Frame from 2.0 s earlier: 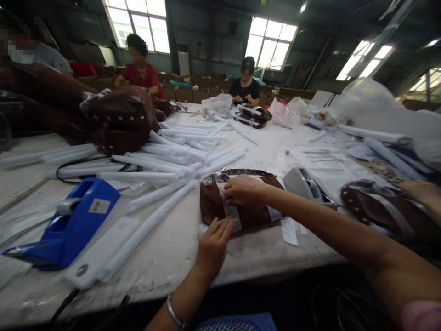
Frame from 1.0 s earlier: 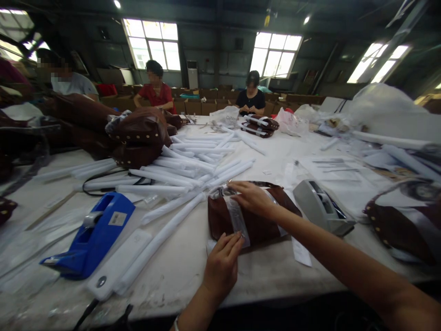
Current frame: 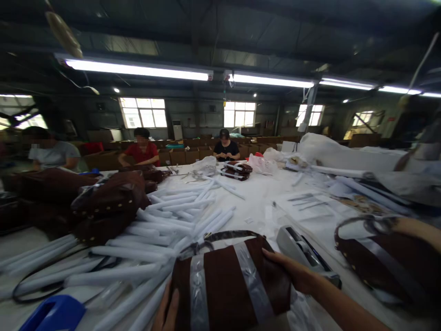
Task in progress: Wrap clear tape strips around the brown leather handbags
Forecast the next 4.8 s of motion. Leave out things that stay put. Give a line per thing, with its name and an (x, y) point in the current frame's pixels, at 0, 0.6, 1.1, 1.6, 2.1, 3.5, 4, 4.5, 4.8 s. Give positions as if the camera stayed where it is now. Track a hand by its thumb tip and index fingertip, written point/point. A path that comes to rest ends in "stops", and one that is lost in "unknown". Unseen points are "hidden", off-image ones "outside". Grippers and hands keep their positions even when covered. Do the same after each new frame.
brown leather handbag: (231, 285) (259, 180) stops
brown leather handbag: (110, 199) (110, 199) (116, 194) (144, 196) (218, 317) stops
left hand: (172, 287)/(173, 273) (136, 234)/(135, 230) (112, 196)/(114, 198) (117, 208)/(118, 207) (161, 313)/(163, 304) outside outside outside outside
right hand: (262, 247)/(255, 257) (237, 212)/(235, 212) unknown

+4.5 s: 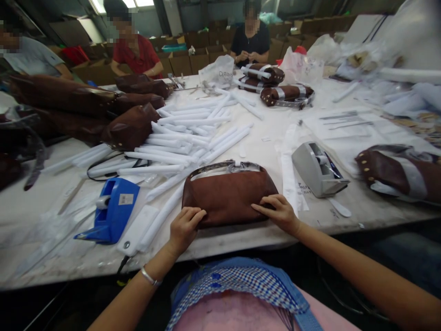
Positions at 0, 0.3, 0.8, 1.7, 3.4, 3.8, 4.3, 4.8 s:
brown leather handbag: (229, 197) (231, 199) (232, 201) (223, 200) (222, 199) (218, 199) (225, 198) (233, 198)
left hand: (197, 217)/(205, 213) (202, 224)/(206, 219) (235, 211)/(239, 192) (216, 209)/(215, 193) (212, 214)/(198, 197) (212, 214)/(198, 198) (211, 214)/(200, 198) (243, 217)/(246, 197)
right hand: (264, 208)/(253, 206) (263, 212)/(252, 210) (281, 203)/(272, 187) (238, 202)/(244, 173) unknown

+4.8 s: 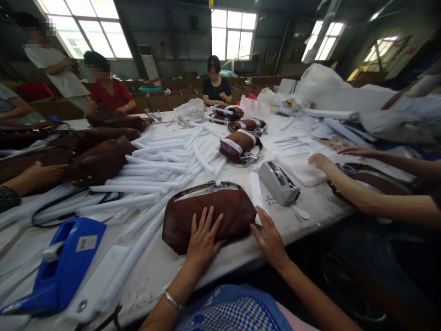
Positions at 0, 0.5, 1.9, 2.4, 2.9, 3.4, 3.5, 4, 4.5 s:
brown leather handbag: (209, 217) (209, 216) (212, 209) (215, 206) (214, 205) (213, 201) (214, 201) (214, 202) (218, 200)
left hand: (223, 237)/(223, 215) (208, 234)/(221, 214) (186, 232)/(191, 226) (190, 230)/(201, 215) (189, 230)/(202, 217) (200, 208)/(201, 196) (200, 208)/(201, 196) (213, 219)/(210, 202) (210, 219)/(207, 203)
right hand: (252, 226)/(253, 209) (249, 231)/(246, 219) (235, 217)/(220, 210) (236, 220)/(222, 215) (222, 213)/(220, 193) (220, 213)/(216, 194) (219, 213)/(216, 194) (219, 211)/(215, 195) (143, 206)/(134, 196)

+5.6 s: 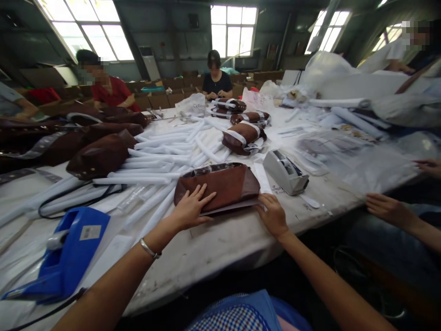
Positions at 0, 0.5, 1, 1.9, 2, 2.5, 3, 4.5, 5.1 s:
brown leather handbag: (217, 188) (216, 188) (218, 188) (214, 189) (214, 191) (187, 206) (187, 206) (180, 195) (180, 194)
white foam tube: (231, 207) hidden hidden (260, 196) (260, 198) (233, 206) (231, 205) (212, 185) (212, 186)
clear plastic strip: hidden hidden hidden (268, 190) (268, 190) (268, 190) (264, 188) (256, 194) (249, 199)
left hand: (210, 215)/(216, 193) (202, 211)/(217, 197) (219, 206)/(235, 194) (227, 215)/(231, 197) (223, 214)/(229, 198) (193, 222)/(210, 208) (192, 221)/(209, 206) (186, 208)/(191, 188) (185, 208)/(190, 188)
right hand: (255, 203)/(253, 196) (250, 203)/(236, 197) (256, 213)/(249, 207) (244, 194)/(240, 195) (243, 196)/(240, 196) (243, 219)/(239, 219) (267, 192)/(263, 192) (259, 216)/(256, 210) (247, 224)/(244, 227)

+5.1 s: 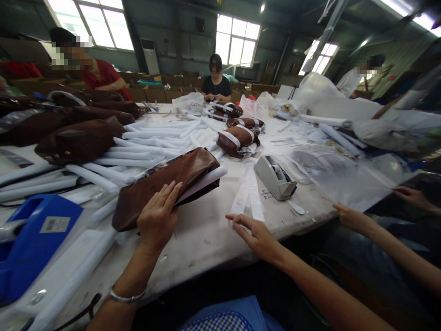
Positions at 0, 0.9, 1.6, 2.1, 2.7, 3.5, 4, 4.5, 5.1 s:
brown leather handbag: (167, 188) (169, 187) (195, 207) (195, 207) (194, 205) (195, 207) (196, 204) (191, 203) (195, 203)
white foam tube: (203, 183) (207, 184) (228, 222) (232, 220) (230, 220) (229, 222) hidden hidden hidden
clear plastic strip: (240, 199) (222, 249) (219, 252) (217, 253) (223, 241) (224, 240) (224, 238) (220, 181) (221, 200)
left hand: (172, 204)/(180, 183) (173, 206)/(183, 187) (204, 224)/(215, 213) (205, 224)/(215, 214) (203, 224)/(214, 213) (202, 224)/(215, 213) (204, 224)/(215, 213) (202, 221)/(213, 210) (200, 222)/(216, 206)
right hand: (235, 225)/(232, 228) (214, 202)/(209, 194) (207, 176)/(211, 175) (205, 173)/(208, 170) (223, 168)/(223, 169) (208, 160)/(211, 162) (203, 156)/(204, 157) (221, 186)/(216, 182) (227, 219)/(215, 217)

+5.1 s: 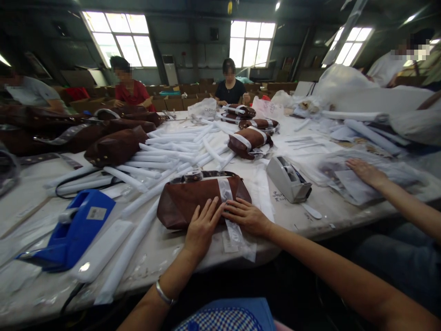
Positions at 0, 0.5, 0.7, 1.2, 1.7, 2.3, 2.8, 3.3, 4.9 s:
left hand: (208, 219)/(223, 205) (215, 219)/(228, 207) (214, 220)/(227, 207) (222, 220)/(228, 209) (222, 218)/(228, 208) (224, 221)/(229, 208) (224, 220)/(230, 215) (226, 221)/(230, 219) (221, 222)/(230, 215)
right hand: (235, 218)/(222, 215) (241, 218)/(232, 207) (230, 217)/(222, 202) (232, 226)/(224, 211) (232, 241)/(225, 238) (241, 249)/(231, 248) (242, 249)/(233, 247) (239, 221)/(228, 219) unknown

